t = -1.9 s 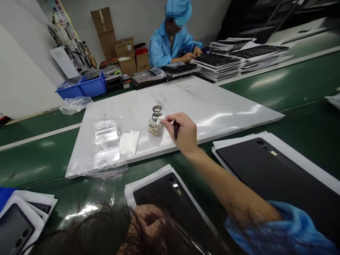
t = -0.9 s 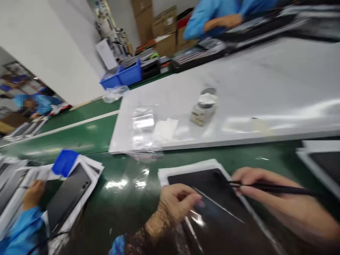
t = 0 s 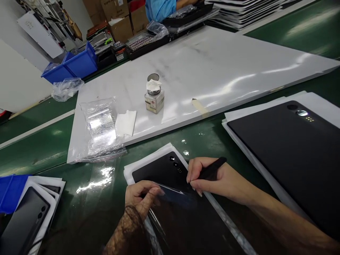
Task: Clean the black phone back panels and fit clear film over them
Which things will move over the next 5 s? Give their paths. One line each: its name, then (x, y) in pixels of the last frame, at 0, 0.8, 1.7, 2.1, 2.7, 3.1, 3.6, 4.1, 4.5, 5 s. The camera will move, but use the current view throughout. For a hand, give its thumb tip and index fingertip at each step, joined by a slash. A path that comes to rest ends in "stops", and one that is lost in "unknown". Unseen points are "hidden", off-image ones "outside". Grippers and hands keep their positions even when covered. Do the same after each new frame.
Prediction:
black tweezers: (208, 171) (199, 152) (199, 154) (216, 165) (213, 170) (212, 169) (217, 172) (206, 159) stops
right hand: (186, 183)/(193, 181) (182, 150)/(191, 154) (179, 151)/(190, 156) (199, 171)/(206, 172) (194, 186)/(202, 180) (193, 184)/(202, 178) (199, 186)/(208, 183) (186, 157)/(196, 162) (183, 159)/(195, 162) (183, 159)/(195, 163)

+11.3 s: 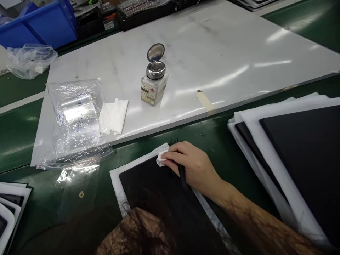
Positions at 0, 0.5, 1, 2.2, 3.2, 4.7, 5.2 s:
small white cleaning wipe: (161, 159) (173, 144) (154, 65) stops
black tweezers: (181, 169) (194, 156) (171, 73) hidden (205, 207) (200, 157) (203, 159)
clear plastic film sheet: hidden hidden (166, 225) (170, 241) (169, 229) (174, 225) (172, 225)
right hand: (167, 152)/(165, 158) (173, 142)/(171, 146) (152, 65)/(153, 67) unknown

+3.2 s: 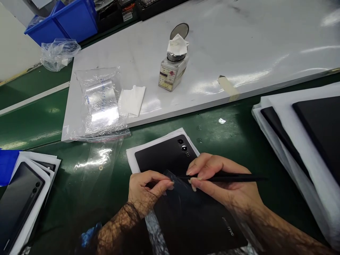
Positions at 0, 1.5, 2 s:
black tweezers: (223, 178) (220, 139) (223, 140)
right hand: (185, 175)/(198, 182) (187, 138)/(202, 141) (193, 137)/(206, 141)

